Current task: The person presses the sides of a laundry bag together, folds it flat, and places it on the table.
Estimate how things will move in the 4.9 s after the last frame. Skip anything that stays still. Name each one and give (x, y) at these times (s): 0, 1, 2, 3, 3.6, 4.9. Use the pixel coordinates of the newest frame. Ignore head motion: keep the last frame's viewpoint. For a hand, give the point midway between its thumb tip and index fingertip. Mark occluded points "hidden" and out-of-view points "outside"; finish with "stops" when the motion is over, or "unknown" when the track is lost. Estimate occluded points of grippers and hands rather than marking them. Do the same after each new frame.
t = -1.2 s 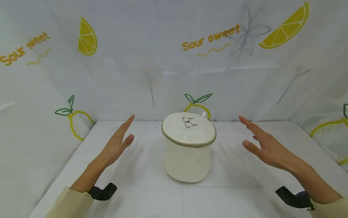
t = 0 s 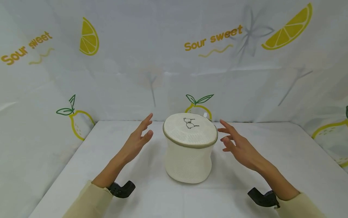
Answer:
white mesh laundry bag: (189, 147) (189, 147) (188, 149) (188, 152) (188, 153) (188, 157)
left hand: (155, 124) (173, 121) (179, 125) (185, 134) (187, 139) (188, 144)
right hand: (227, 131) (219, 127) (213, 128) (208, 134) (205, 137) (203, 140)

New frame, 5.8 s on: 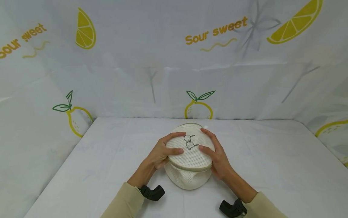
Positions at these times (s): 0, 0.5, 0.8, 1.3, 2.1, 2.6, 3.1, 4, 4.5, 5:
left hand: (188, 143) (189, 144) (189, 145) (188, 144) (183, 140) (180, 139) (166, 156) (178, 159) (174, 154) (182, 154)
right hand: (205, 138) (206, 138) (207, 138) (208, 138) (210, 135) (215, 132) (220, 112) (194, 113) (189, 118) (186, 133)

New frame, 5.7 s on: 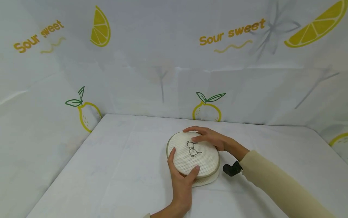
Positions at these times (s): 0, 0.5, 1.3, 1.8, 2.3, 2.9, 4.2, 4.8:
left hand: (191, 157) (191, 158) (190, 158) (192, 160) (175, 163) (184, 141) (193, 159) (193, 161)
right hand: (193, 136) (193, 137) (192, 137) (196, 135) (206, 136) (214, 140) unknown

